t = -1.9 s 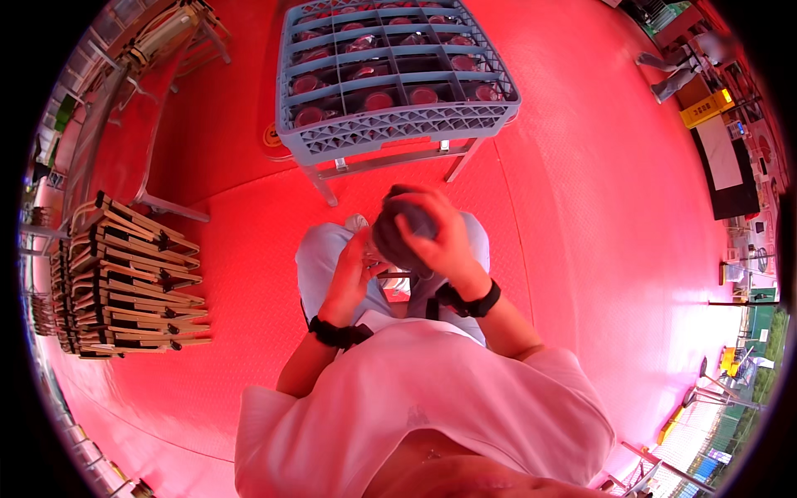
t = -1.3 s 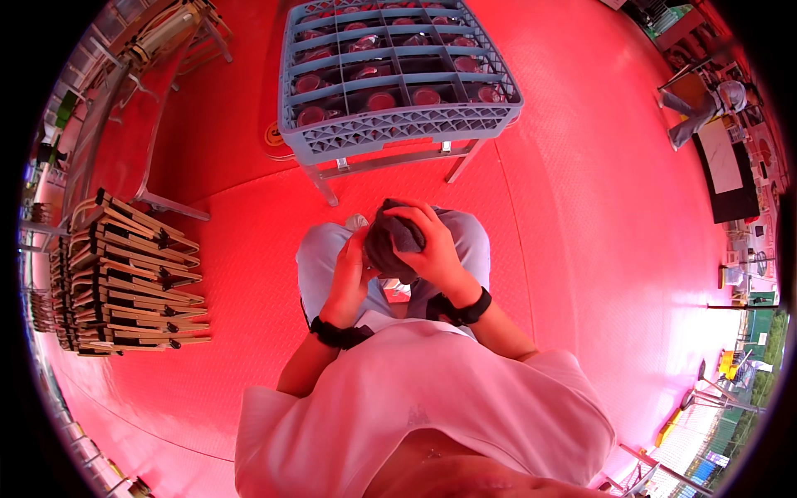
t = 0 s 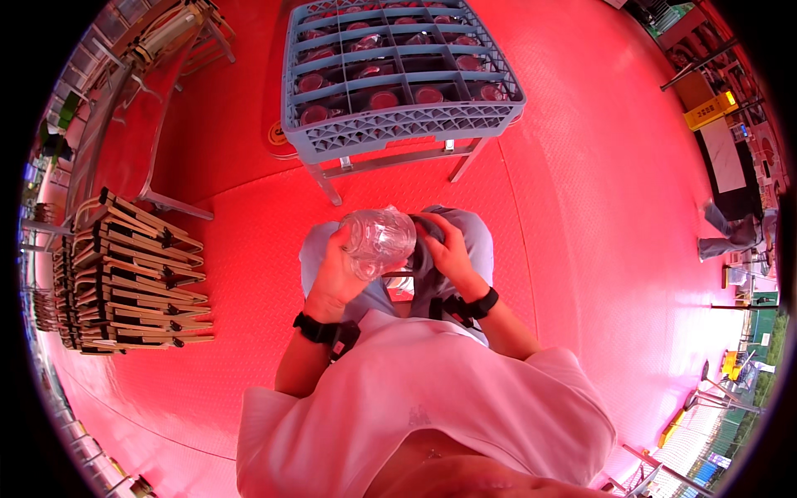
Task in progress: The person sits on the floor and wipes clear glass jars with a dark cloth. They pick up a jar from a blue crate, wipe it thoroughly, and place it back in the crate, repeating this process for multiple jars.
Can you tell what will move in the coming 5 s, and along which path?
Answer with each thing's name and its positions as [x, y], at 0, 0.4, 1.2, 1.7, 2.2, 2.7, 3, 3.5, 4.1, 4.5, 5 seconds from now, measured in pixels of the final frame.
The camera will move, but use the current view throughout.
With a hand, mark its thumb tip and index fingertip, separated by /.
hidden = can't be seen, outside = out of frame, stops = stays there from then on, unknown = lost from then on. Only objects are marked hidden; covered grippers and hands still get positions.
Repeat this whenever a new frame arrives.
clear glass jar with handle: [379, 242] [375, 239] [368, 235] [379, 255] [377, 242] [393, 247] [372, 268] [395, 246] [402, 260] [399, 259] [392, 255]
dark cloth: [427, 251] [396, 242] [406, 247] [396, 232] [414, 232] [425, 216] [392, 242] [428, 248] [425, 250] stops
left hand: [346, 220]/[382, 212] [368, 224]/[392, 217] [338, 211]/[370, 199] [361, 225]/[383, 215] [358, 224]/[382, 214] [383, 230]/[400, 218] [360, 228]/[389, 216] [387, 235]/[400, 230] [390, 246]/[408, 233] [407, 252]/[411, 228] [372, 240]/[391, 211]
right hand: [423, 229]/[417, 215] [397, 247]/[391, 217] [391, 253]/[402, 223] [389, 243]/[386, 214] [404, 234]/[407, 210] [410, 229]/[415, 191] [395, 265]/[392, 210] [432, 215]/[430, 198] [423, 224]/[410, 219] [424, 231]/[412, 214] [426, 222]/[412, 217]

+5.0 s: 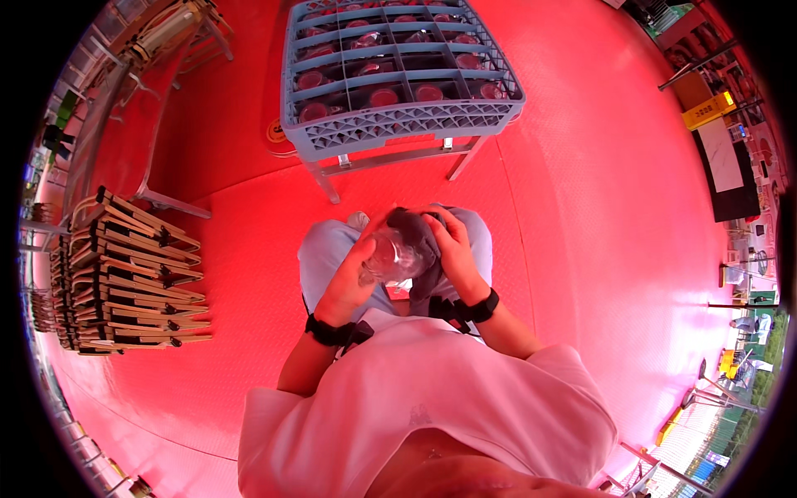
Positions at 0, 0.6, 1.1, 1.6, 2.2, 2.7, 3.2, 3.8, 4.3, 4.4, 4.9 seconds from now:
clear glass jar with handle: [392, 253] [405, 287] [384, 235] [367, 251] [379, 239] [397, 265] [399, 259] [406, 275] [388, 241] [382, 255] [368, 232]
dark cloth: [421, 247] [408, 254] [442, 237] [398, 242] [428, 237] [413, 254] [433, 237] [405, 245] [425, 229] [407, 230] [407, 236]
left hand: [373, 237]/[391, 209] [407, 273]/[393, 203] [361, 222]/[385, 207] [361, 233]/[381, 217] [356, 226]/[381, 211] [392, 255]/[394, 219] [406, 262]/[385, 209] [408, 273]/[378, 214] [378, 229]/[390, 212] [371, 227]/[388, 214] [340, 214]/[368, 206]
right hand: [427, 220]/[413, 215] [408, 241]/[396, 238] [456, 206]/[437, 199] [391, 257]/[398, 223] [445, 208]/[431, 200] [407, 228]/[399, 221] [444, 206]/[427, 206] [399, 244]/[392, 234] [427, 218]/[423, 203] [410, 236]/[409, 212] [406, 229]/[409, 207]

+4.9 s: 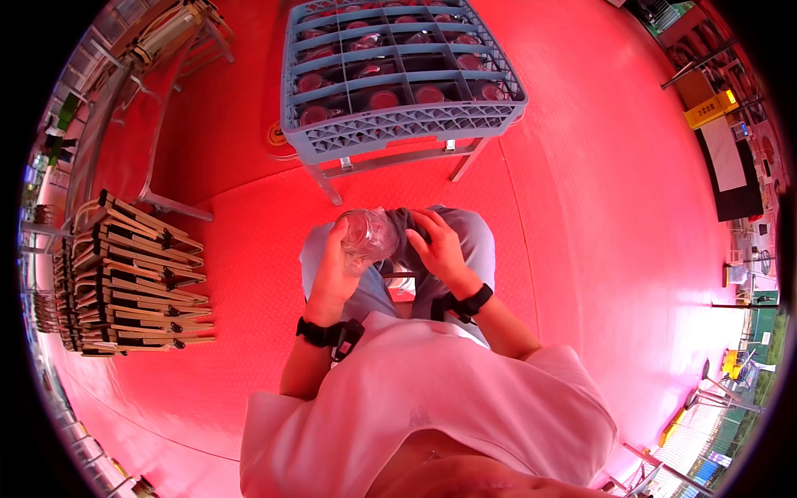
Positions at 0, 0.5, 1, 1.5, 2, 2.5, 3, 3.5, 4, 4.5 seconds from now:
clear glass jar with handle: [369, 237] [368, 238] [363, 238] [359, 238] [370, 238] [362, 231] [376, 267] [365, 238] [349, 222] [352, 226]
dark cloth: [408, 240] [423, 222] [383, 252] [392, 241] [402, 230] [402, 249] [400, 244] [408, 251] [366, 246] [384, 253]
left hand: [340, 219]/[369, 210] [344, 218]/[370, 211] [368, 239]/[378, 214] [339, 219]/[369, 207] [359, 226]/[380, 213] [332, 213]/[365, 199] [373, 236]/[394, 230] [335, 221]/[369, 207] [343, 234]/[364, 217] [324, 217]/[356, 206]
right hand: [407, 233]/[410, 210] [422, 220]/[425, 187] [377, 275]/[366, 224] [378, 260]/[380, 229] [391, 244]/[398, 196] [396, 244]/[405, 213] [397, 248]/[400, 209] [410, 233]/[413, 210] [365, 267]/[363, 236] [384, 269]/[383, 243]

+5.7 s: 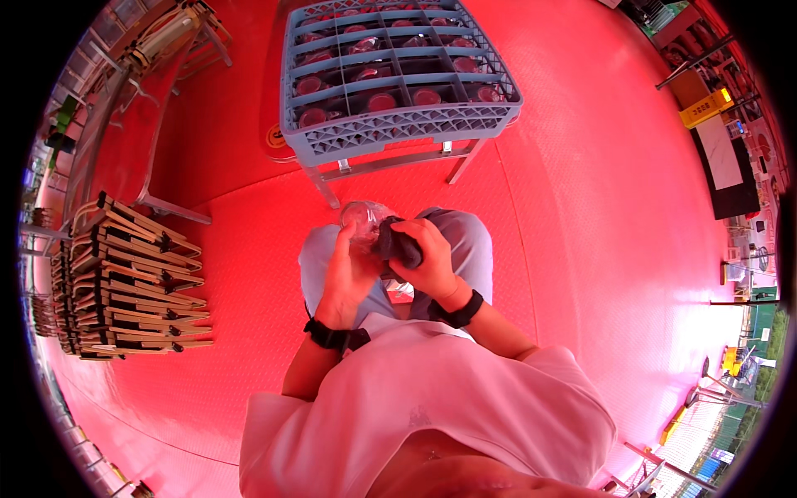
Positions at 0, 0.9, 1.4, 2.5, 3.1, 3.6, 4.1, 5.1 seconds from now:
clear glass jar with handle: [365, 225] [374, 246] [400, 277] [368, 255] [376, 243] [377, 219] [375, 234] [364, 221]
dark cloth: [398, 245] [426, 249] [426, 243] [400, 244] [419, 255] [378, 255] [411, 251] [402, 246]
left hand: [349, 220]/[382, 219] [338, 229]/[380, 223] [374, 290]/[410, 247] [380, 261]/[389, 227] [367, 254]/[379, 215] [367, 249]/[379, 227] [362, 236]/[380, 214] [338, 226]/[369, 208]
right hand: [396, 258]/[397, 227] [423, 261]/[415, 227] [427, 247]/[414, 210] [404, 262]/[392, 228] [419, 237]/[412, 216] [383, 276]/[372, 246] [410, 254]/[412, 222] [396, 262]/[399, 233]

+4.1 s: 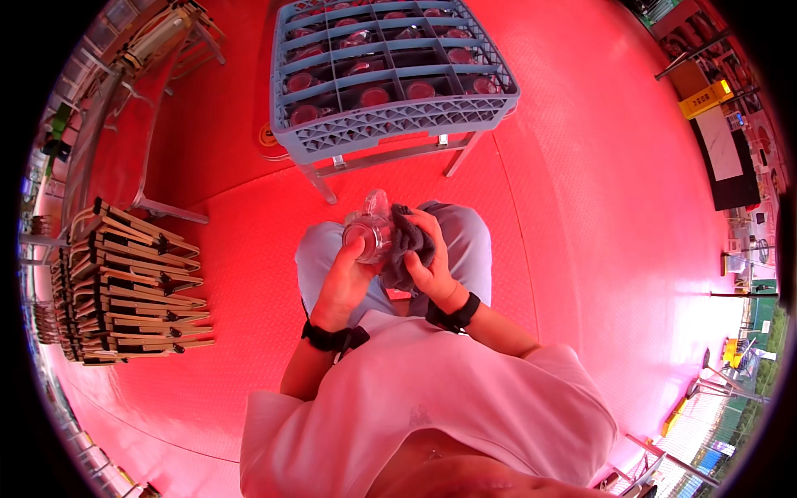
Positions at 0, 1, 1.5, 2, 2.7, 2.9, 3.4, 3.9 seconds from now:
clear glass jar with handle: [370, 233] [358, 220] [366, 221] [374, 232] [391, 263] [395, 255] [395, 246] [393, 268]
dark cloth: [407, 249] [398, 244] [396, 245] [411, 247] [410, 239] [422, 235] [440, 231] [422, 251]
left hand: [356, 235]/[375, 212] [331, 225]/[363, 205] [361, 235]/[376, 212] [364, 244]/[371, 213] [383, 248]/[399, 237] [378, 248]/[396, 238] [382, 242]/[398, 232] [394, 270]/[398, 247]
right hand: [406, 252]/[407, 219] [392, 260]/[394, 231] [408, 258]/[397, 223] [413, 231]/[406, 210] [409, 240]/[400, 211] [415, 223]/[411, 200] [440, 219]/[435, 194] [416, 239]/[401, 222]

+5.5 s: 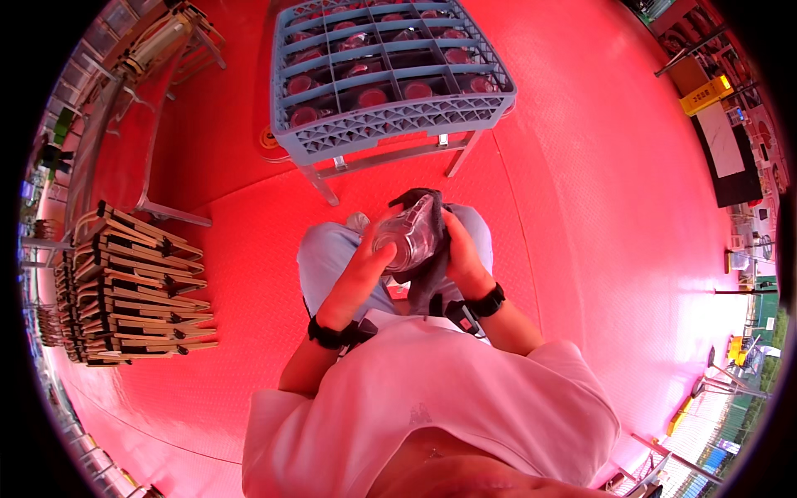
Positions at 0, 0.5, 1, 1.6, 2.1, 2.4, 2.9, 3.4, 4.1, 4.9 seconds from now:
clear glass jar with handle: [407, 235] [405, 219] [410, 209] [381, 138] [416, 31] [421, 40] [417, 57] [409, 63] stops
dark cloth: [431, 255] [433, 254] [429, 265] [460, 219] [433, 209] [433, 205] [429, 206] [427, 208] [423, 212] [432, 204]
clear glass jar with handle: [362, 68] [362, 68] [362, 68] [362, 68] [362, 68] [362, 68] [362, 68] [362, 68] [363, 70] [389, 150]
left hand: [391, 243]/[395, 212] [410, 242]/[383, 200] [417, 235]/[387, 186] [382, 170]/[360, 119] [407, 44]/[410, 12] [414, 52]/[421, 25] [400, 69]/[420, 53] [364, 58]/[362, 54] [350, 74]/[344, 71] [354, 137]/[356, 147]
right hand: [440, 210]/[419, 207] [443, 205]/[424, 201] [434, 221]/[412, 223] [482, 192]/[461, 187] [453, 177]/[433, 177] [447, 177]/[429, 180] [447, 181]/[427, 188] [445, 182]/[425, 189] [443, 186]/[422, 193] [452, 167]/[426, 166]

